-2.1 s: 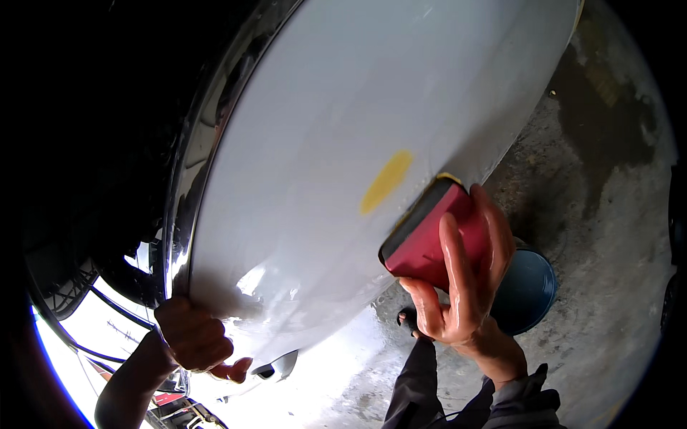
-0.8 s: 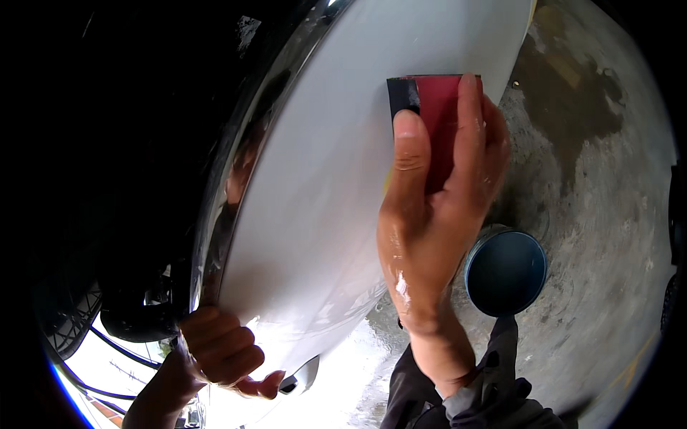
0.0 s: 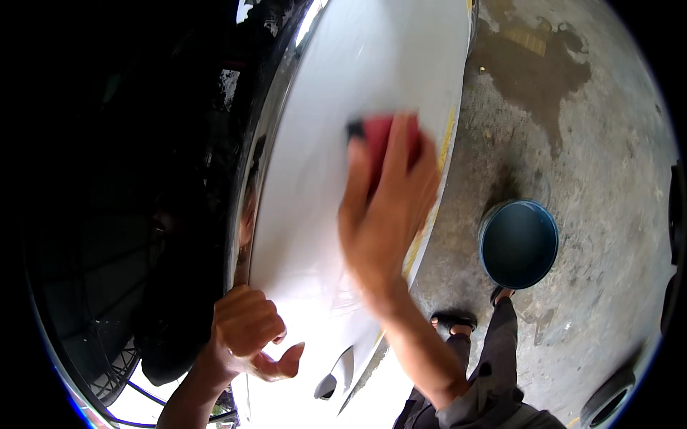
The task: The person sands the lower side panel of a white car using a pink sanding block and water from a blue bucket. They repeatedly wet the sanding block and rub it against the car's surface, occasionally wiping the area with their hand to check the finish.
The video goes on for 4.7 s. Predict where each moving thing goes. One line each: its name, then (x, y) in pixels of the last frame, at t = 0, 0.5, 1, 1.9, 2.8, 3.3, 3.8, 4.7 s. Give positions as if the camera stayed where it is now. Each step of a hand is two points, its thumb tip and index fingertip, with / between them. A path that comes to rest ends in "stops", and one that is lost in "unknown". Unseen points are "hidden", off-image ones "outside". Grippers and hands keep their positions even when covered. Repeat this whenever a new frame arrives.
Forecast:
pink and black sanding block: (382, 152) (473, 278) (499, 280) hidden (404, 186) (416, 175) (461, 105) (437, 144)
left hand: (291, 341)/(263, 344) (386, 196)/(350, 132) (400, 223)/(365, 173) (512, 239)/(510, 239) (240, 278)/(228, 312) (263, 271)/(240, 309) (272, 281)/(243, 315) (268, 277)/(241, 314)
right hand: (349, 154)/(401, 118) (460, 294)/(480, 260) (496, 288)/(500, 263) (512, 237)/(516, 230) (388, 184)/(412, 163) (406, 160)/(430, 139) (437, 104)/(457, 93) (426, 140)/(446, 126)

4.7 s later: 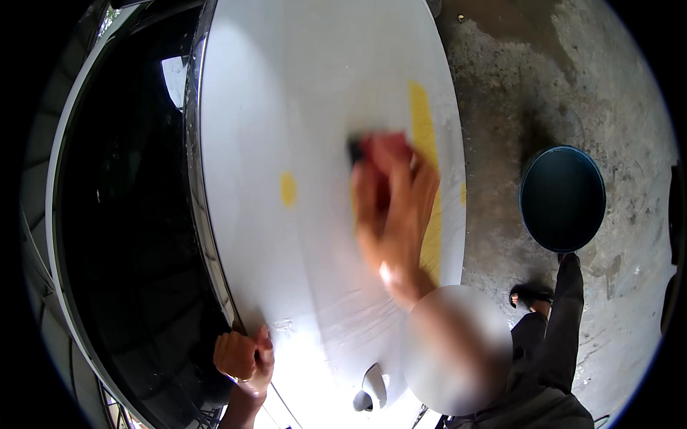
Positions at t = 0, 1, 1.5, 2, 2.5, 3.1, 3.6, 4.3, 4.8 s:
pink and black sanding block: (378, 172) (398, 236) (423, 140) (418, 216) (417, 195) (414, 226) (406, 190) (388, 197) (379, 171)
right hand: (363, 172)/(383, 146) (380, 233)/(396, 204) (407, 153)/(422, 130) (401, 213)/(420, 185) (403, 191)/(419, 165) (395, 220)/(412, 190) (389, 193)/(406, 166) (359, 204)/(376, 168) (354, 206)/(370, 167)

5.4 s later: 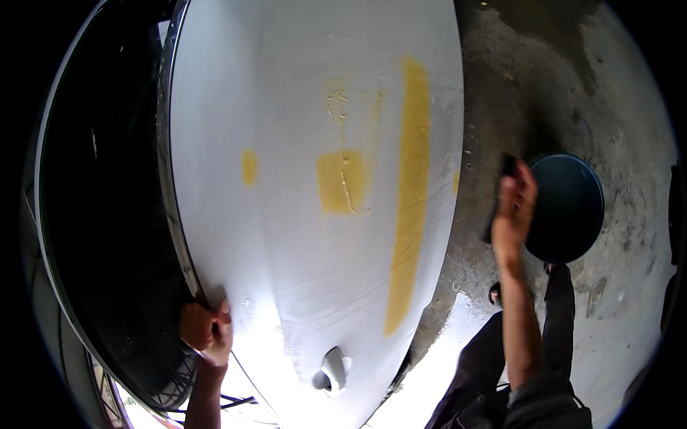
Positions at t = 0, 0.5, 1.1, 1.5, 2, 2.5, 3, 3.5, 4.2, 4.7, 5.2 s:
pink and black sanding block: (501, 198) (452, 200) (365, 204) (381, 219) (384, 121) (366, 209) (360, 149) (334, 164) (332, 137) (356, 176) (328, 148)
left hand: (226, 303)/(216, 326) (223, 314)/(215, 332) (215, 304)/(205, 330) (217, 320)/(205, 343) (226, 315)/(215, 333) (227, 319)/(212, 339) (214, 309)/(202, 333) (220, 309)/(208, 331) (222, 307)/(209, 331) (229, 302)/(214, 323) (229, 307)/(216, 330)
right hand: (512, 186)/(521, 164) (539, 199)/(545, 192) (355, 187)/(384, 156) (369, 184)/(392, 156) (363, 113)/(393, 90) (368, 170)/(395, 138) (333, 116)/(367, 88) (329, 142)/(363, 107) (327, 117)/(361, 83) (340, 145)/(368, 109) (328, 140)/(351, 104)

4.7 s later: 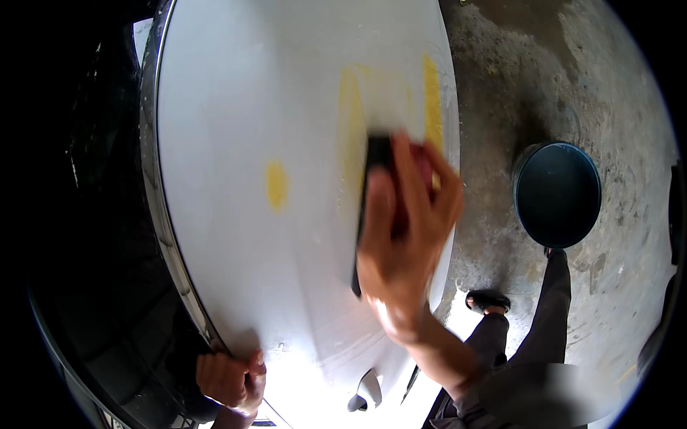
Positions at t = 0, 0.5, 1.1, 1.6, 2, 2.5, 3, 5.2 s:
pink and black sanding block: (389, 206) (356, 179) (364, 145) (404, 240) (415, 238) (392, 155) (412, 227) (361, 127)
left hand: (259, 353)/(245, 376) (259, 358)/(247, 382) (262, 363)/(250, 387) (266, 363)/(255, 385) (269, 362)/(255, 383) (267, 364)/(255, 384) (252, 354)/(240, 377) (246, 361)/(237, 380)
right hand: (370, 175)/(390, 131) (356, 171)/(373, 127) (349, 158)/(365, 107) (377, 206)/(393, 164) (394, 214)/(409, 174) (387, 152)/(402, 115) (391, 191)/(407, 157) (331, 131)/(355, 83)

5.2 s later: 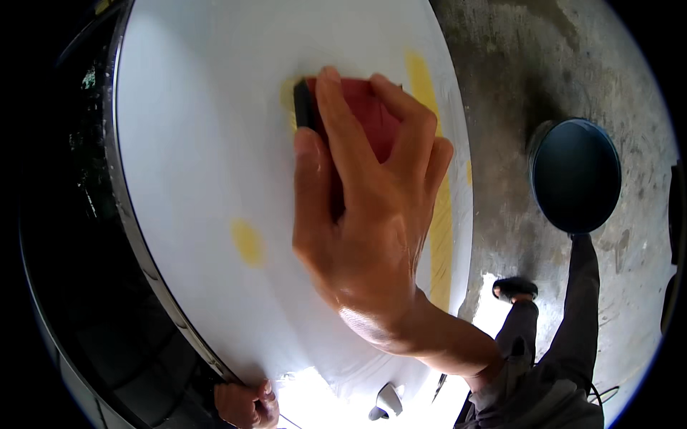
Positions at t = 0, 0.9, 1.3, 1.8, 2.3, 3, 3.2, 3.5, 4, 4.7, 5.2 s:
pink and black sanding block: (349, 150) (475, 311) (537, 301) (552, 291) (556, 282) (560, 269) (569, 228) (575, 172) (588, 195) (421, 187) (373, 270)
left hand: (264, 382)/(257, 397) (334, 362)/(289, 351) (431, 255)/(405, 215) (440, 254)/(407, 214) (445, 244)/(411, 199) (429, 295)/(395, 231) (466, 260)/(441, 194) (570, 193)/(568, 183) (585, 177)/(583, 175) (331, 371)/(277, 336) (332, 396)/(264, 348)
right hand: (316, 159)/(335, 100) (479, 300)/(479, 265) (542, 286)/(535, 264) (554, 274)/(548, 253) (560, 265)/(553, 246) (563, 250)/(558, 232) (575, 208)/(571, 194) (573, 165)/(573, 157) (575, 177)/(574, 170) (399, 204)/(411, 168) (361, 257)/(375, 215)

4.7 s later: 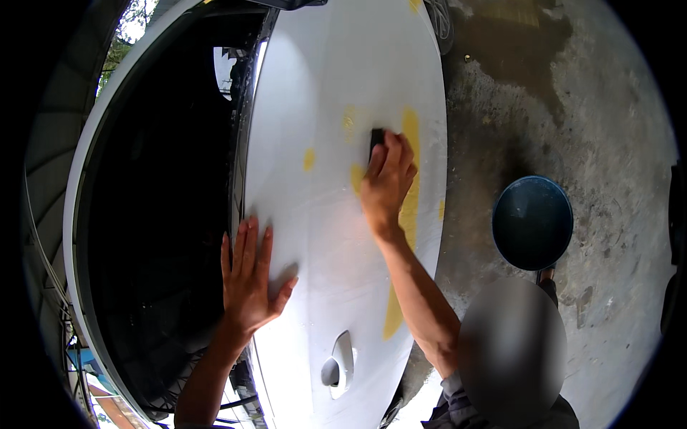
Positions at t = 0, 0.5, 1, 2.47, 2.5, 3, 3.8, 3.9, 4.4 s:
pink and black sanding block: (382, 157) (348, 182) (376, 142) (363, 159) (371, 144) (469, 255) (501, 266) (503, 267) (505, 271)
left hand: (294, 283)/(266, 235) (291, 296)/(255, 237) (291, 300)/(255, 238) (293, 303)/(258, 237) (293, 301)/(258, 235) (387, 194)/(363, 138) (397, 141)/(379, 92) (401, 169)/(387, 121) (391, 143)/(366, 95)
right hand: (368, 165)/(378, 145) (343, 176)/(356, 149) (360, 158)/(374, 133) (352, 168)/(364, 139) (361, 147)/(374, 122) (469, 240)/(470, 228) (504, 252)/(503, 243) stops

